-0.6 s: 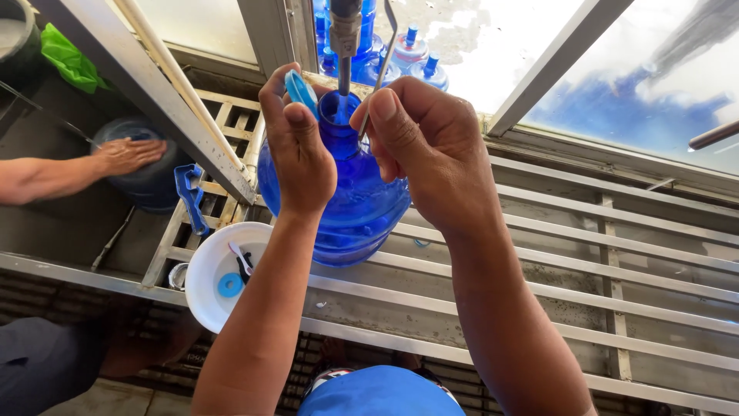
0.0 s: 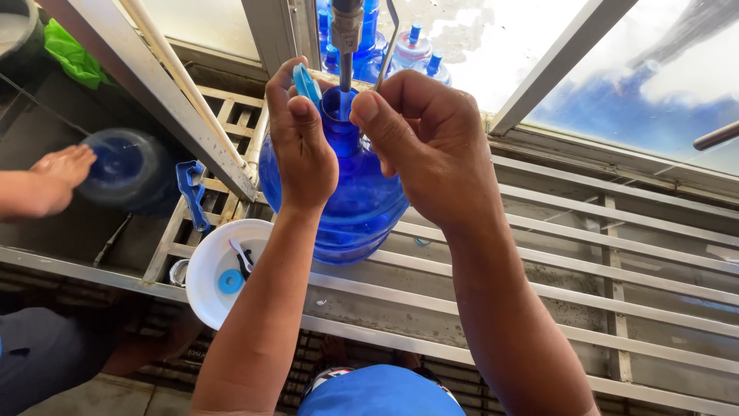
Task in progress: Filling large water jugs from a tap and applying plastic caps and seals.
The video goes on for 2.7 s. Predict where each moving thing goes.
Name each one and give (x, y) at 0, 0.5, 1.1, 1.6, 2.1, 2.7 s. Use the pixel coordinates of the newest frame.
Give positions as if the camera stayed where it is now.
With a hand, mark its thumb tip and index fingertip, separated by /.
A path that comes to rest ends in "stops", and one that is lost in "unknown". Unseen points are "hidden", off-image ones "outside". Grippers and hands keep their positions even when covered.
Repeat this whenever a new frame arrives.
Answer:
metal tap lever: (388, 55) (388, 54) (380, 65) (378, 64) (370, 48) (392, 48)
right hand: (362, 99)/(370, 128) (367, 96)/(363, 126) (397, 85)/(373, 132) (390, 93)/(367, 136) (400, 30)/(362, 110) (367, 90)/(364, 109)

